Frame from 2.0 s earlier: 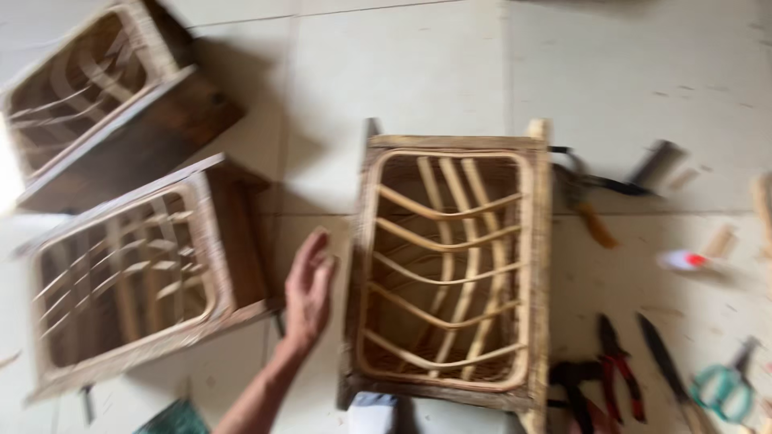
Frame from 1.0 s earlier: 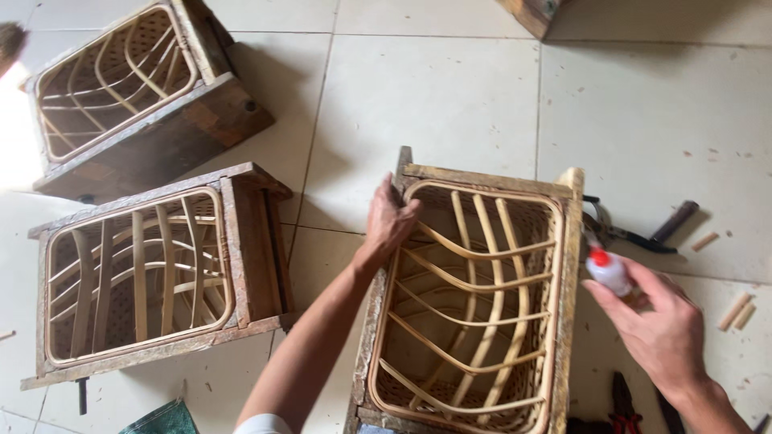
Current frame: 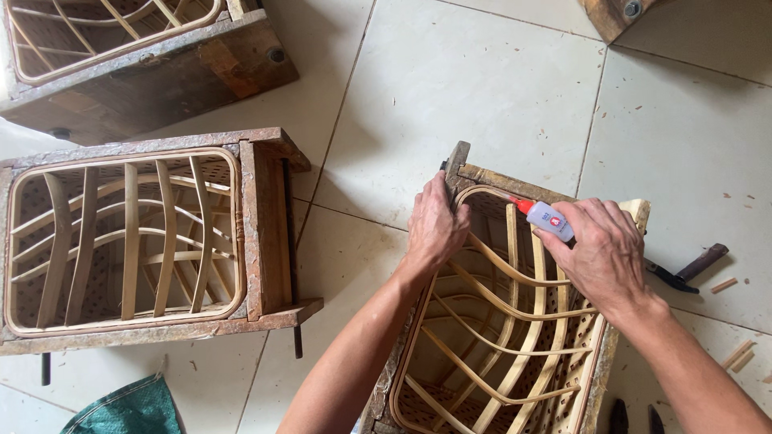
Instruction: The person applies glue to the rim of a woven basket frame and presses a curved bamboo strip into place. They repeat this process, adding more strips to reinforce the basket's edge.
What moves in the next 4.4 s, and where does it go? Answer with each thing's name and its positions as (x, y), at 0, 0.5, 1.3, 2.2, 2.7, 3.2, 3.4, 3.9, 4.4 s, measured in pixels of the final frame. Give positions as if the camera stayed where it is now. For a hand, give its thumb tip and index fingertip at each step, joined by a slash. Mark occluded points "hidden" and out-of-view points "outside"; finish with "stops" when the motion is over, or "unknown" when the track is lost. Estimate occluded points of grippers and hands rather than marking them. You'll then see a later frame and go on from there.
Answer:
wooden mold box holding a woven basket with bamboo strips: (504, 319) (497, 318) (496, 317) (489, 319) stops
small white glue bottle with red nozzle: (548, 219) (575, 225) (590, 232) (641, 251) (651, 254) (639, 345) (626, 340) (622, 335) (609, 373)
right hand: (540, 236)/(555, 210) (564, 241)/(581, 217) (584, 248)/(599, 222) (627, 263)/(648, 241) (639, 265)/(656, 244) (644, 341)/(611, 343) (636, 337)/(605, 341) (633, 335)/(603, 333) (619, 369)/(592, 373)

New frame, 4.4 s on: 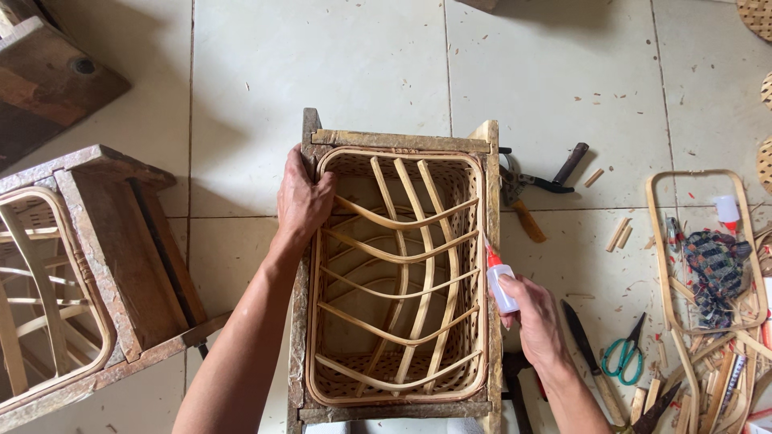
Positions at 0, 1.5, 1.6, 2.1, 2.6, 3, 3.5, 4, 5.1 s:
small white glue bottle with red nozzle: (503, 287) (498, 404) (498, 420) (525, 428) (518, 425) (509, 433) (484, 422) (460, 416) (412, 416)
left hand: (326, 176)/(303, 147) (308, 305)/(289, 266) (306, 314)/(288, 275) (331, 415)/(280, 354) (348, 425)/(281, 359) (350, 423)/(283, 357) (349, 422)/(283, 353) (348, 421)/(282, 353) (330, 427)/(285, 351)
right hand: (510, 281)/(495, 292) (504, 402)/(490, 407) (501, 418)/(490, 425) outside/(534, 410) outside/(523, 407) outside/(513, 414) outside/(490, 403) (463, 431)/(462, 395) (408, 433)/(410, 394)

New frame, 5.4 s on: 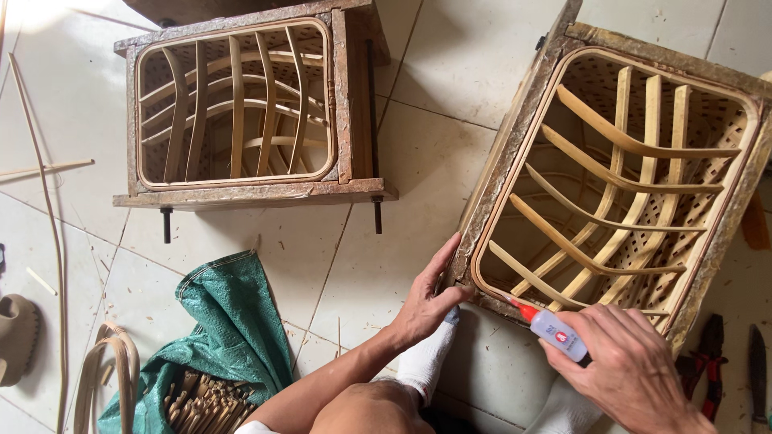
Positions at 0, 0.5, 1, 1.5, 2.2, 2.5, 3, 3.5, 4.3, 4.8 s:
wooden mold box holding a woven basket with bamboo strips: (618, 187) (612, 198) (612, 193) (609, 194) (605, 192) (607, 191) (602, 195) (598, 203) (598, 201) (594, 207)
small white glue bottle with red nozzle: (556, 333) (549, 231) (512, 215) (545, 161) (568, 107) (562, 105) (591, 66) (593, 48) (600, 26) (687, 68)
left hand: (466, 292)/(457, 236) (462, 276)/(455, 237) (463, 273)/(454, 236) (465, 271)/(453, 235) (461, 266)/(454, 232) (463, 265)/(455, 230) (464, 268)/(454, 233) (466, 275)/(453, 238) stops
right hand: (550, 349)/(566, 318) (573, 237)/(551, 202) (531, 211)/(514, 190) (575, 147)/(547, 136) (593, 89)/(571, 78) (579, 96)/(561, 82) (620, 47)/(595, 41) (618, 26)/(600, 19) (621, 5)/(615, 2) (674, 90)/(697, 55)

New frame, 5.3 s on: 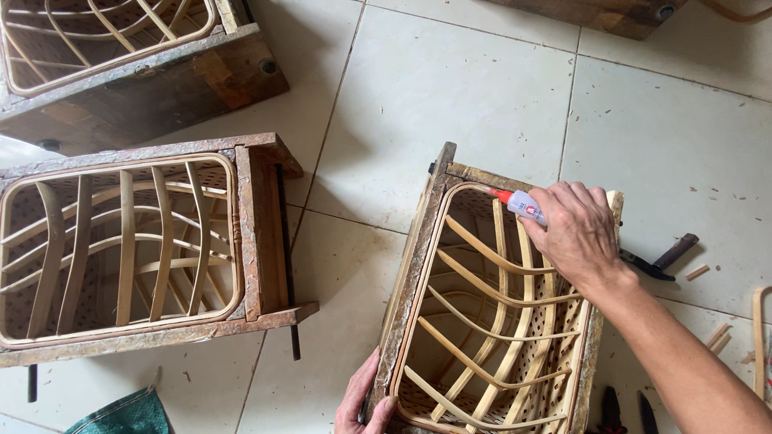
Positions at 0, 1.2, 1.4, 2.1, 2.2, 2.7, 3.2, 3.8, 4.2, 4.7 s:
wooden mold box holding a woven basket with bamboo strips: hidden (482, 315) (480, 317) (472, 314) (472, 316) (470, 317) (483, 316) (484, 311) (488, 300) (487, 306)
small white glue bottle with red nozzle: (525, 206) (572, 231) (589, 237) (601, 319) (599, 319) (595, 316) (581, 358) (572, 406) outside outside
right hand: (524, 220)/(533, 197) (570, 244)/(585, 224) (585, 249)/(600, 228) (613, 318)/(585, 323) (611, 315)/(583, 321) (606, 316)/(582, 318) (592, 357)/(568, 362) (582, 407)/(558, 408) outside outside

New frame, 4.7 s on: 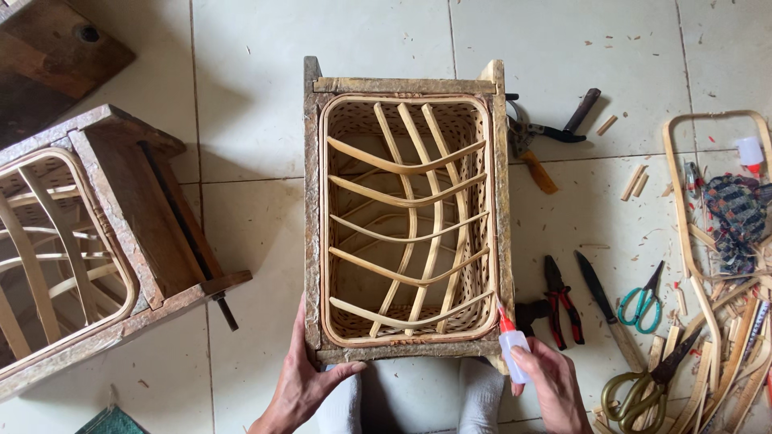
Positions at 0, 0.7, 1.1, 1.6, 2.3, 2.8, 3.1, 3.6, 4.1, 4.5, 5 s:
small white glue bottle with red nozzle: (515, 353) (536, 359) (536, 364) (512, 363) (451, 348) (440, 283) (359, 259) (337, 261) (349, 203) (347, 171) (351, 133)
left hand: (362, 368)/(306, 287) (363, 365)/(304, 285) (362, 367)/(303, 286) (351, 368)/(312, 286) (340, 355)/(316, 287) (326, 330)/(318, 289) (328, 330)/(315, 291) (327, 326)/(315, 288) stops
right hand: (521, 351)/(508, 354) (540, 373)/(547, 338) (534, 377)/(540, 342) (513, 375)/(516, 345) (456, 363)/(454, 329) (460, 302)/(447, 268) (376, 258)/(353, 239) (355, 248)/(332, 239) (367, 184)/(339, 181) (357, 150)/(342, 142) (368, 117)/(344, 112)

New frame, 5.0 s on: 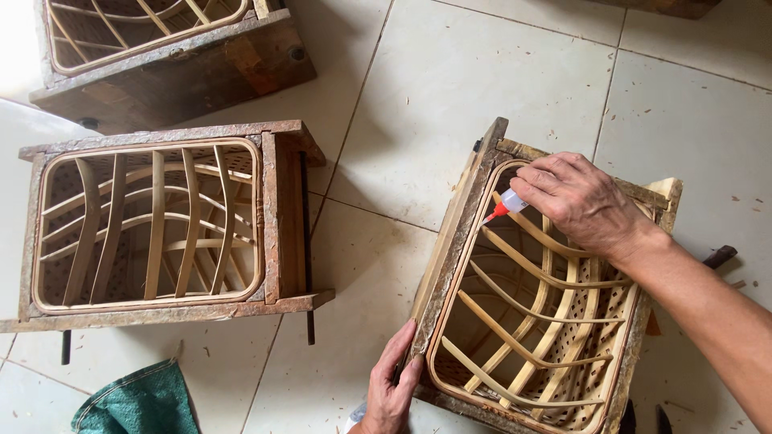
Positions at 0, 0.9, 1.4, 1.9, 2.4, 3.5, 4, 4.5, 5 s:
wooden mold box holding a woven basket with bamboo strips: (543, 295) (538, 292) (527, 304) (513, 303) (493, 258) (509, 229) (510, 281) (477, 281) (525, 272)
small white glue bottle with red nozzle: (513, 201) (523, 159) (614, 205) (623, 214) (740, 383) (750, 412) outside (669, 255) (696, 384)
left hand: (415, 361)/(411, 326) (412, 365)/(406, 331) (408, 363)/(400, 332) (415, 373)/(403, 334) (372, 290)/(381, 260) (531, 318)/(569, 300) (489, 400)/(531, 388) (408, 336)/(377, 312) (451, 248)/(428, 214)
right hand: (535, 194)/(515, 182) (543, 145)/(529, 139) (609, 222)/(622, 199) (619, 228)/(633, 210) (724, 381)/(733, 387) (727, 407)/(747, 414) outside/(768, 432) (665, 256)/(672, 251) (691, 388)/(692, 382)

